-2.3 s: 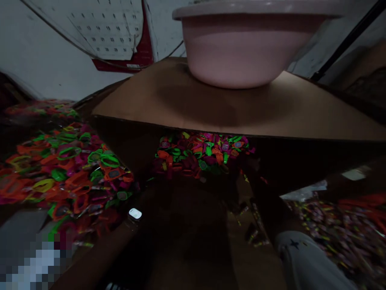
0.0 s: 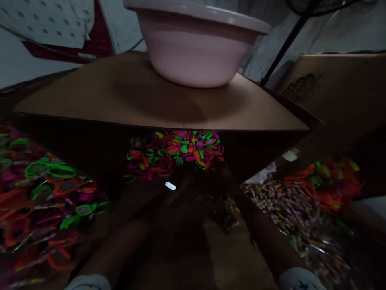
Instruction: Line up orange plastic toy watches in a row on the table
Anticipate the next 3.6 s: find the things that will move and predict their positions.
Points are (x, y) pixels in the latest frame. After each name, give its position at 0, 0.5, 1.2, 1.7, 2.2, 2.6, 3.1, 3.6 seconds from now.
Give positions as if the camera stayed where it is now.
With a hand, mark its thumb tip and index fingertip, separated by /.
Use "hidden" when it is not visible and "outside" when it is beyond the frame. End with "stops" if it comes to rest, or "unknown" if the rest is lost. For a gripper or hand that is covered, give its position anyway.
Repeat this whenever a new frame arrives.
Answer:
black plastic lattice basket: hidden hidden outside outside outside outside (182, 269) (165, 276)

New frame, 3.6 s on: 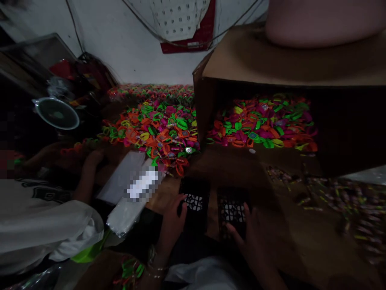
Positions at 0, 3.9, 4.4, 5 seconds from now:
black plastic lattice basket: (233, 212) (240, 218) stops
right hand: (231, 223)/(244, 205) (298, 153)/(302, 149) (381, 187)/outside (237, 173)/(232, 161)

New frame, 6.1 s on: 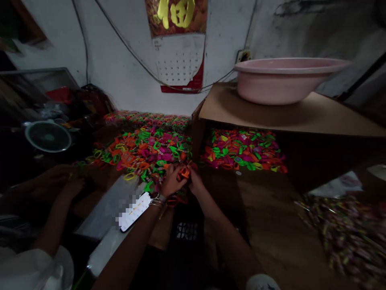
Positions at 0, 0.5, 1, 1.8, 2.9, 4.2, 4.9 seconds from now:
handful of orange toy watches: (183, 173) (240, 192) (243, 196) (239, 193) (235, 193) stops
left hand: (184, 179)/(185, 167) (242, 201)/(244, 188) (178, 179)/(178, 176) (170, 207)/(174, 201) (178, 155)/(172, 149) (149, 228)/(151, 220) (151, 265)/(157, 252)
right hand: (186, 165)/(186, 166) (248, 186)/(244, 188) (251, 197)/(254, 190) (208, 189)/(203, 179) (244, 213)/(237, 205) (202, 213)/(197, 208) (189, 224)/(187, 214)

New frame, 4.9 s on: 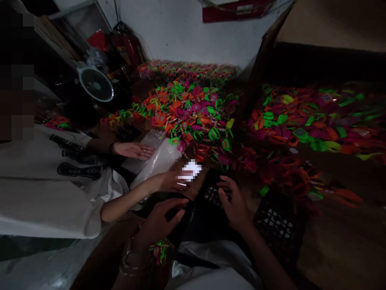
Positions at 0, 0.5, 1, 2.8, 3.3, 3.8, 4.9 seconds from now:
smartphone with lit screen: (190, 172) (190, 174) (192, 176) (338, 251) (288, 234) outside hidden
left hand: (182, 210)/(187, 201) (186, 186)/(180, 168) (182, 182)/(174, 169) (237, 204)/(240, 187) (254, 214)/(257, 208) (254, 214)/(249, 206) (232, 193)/(232, 186)
right hand: (221, 189)/(219, 178) (216, 194)/(215, 180) (223, 208)/(222, 192) (373, 247)/(355, 238) (302, 220)/(296, 209) outside unknown

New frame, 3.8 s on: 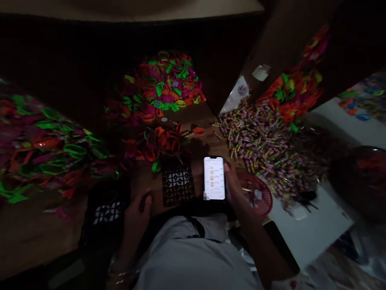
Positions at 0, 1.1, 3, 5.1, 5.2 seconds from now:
smartphone with lit screen: (214, 178) hidden (167, 197) (153, 196) (151, 197)
left hand: (150, 197)/(151, 190) (114, 204)/(118, 193) (115, 216)/(123, 203) unknown

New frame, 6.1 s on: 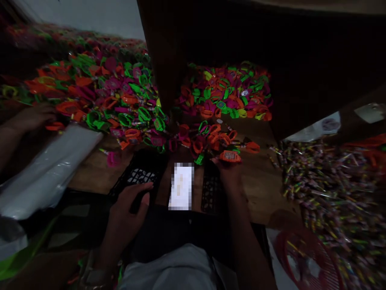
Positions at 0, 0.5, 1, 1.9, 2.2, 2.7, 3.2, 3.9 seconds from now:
orange toy watch: (230, 156) (218, 154) (216, 151) stops
left hand: (148, 194)/(152, 186) (162, 225)/(175, 214) (171, 220)/(178, 206) (175, 210)/(180, 197) (168, 207)/(172, 195) (154, 203)/(157, 187) (156, 203)/(158, 190) (156, 203)/(158, 190)
right hand: (212, 158)/(216, 159) (207, 158)/(211, 158) (206, 156)/(210, 158) (208, 188)/(213, 175) (197, 196)/(196, 181) (181, 195)/(178, 177) (194, 186)/(195, 167) (190, 183)/(194, 164)

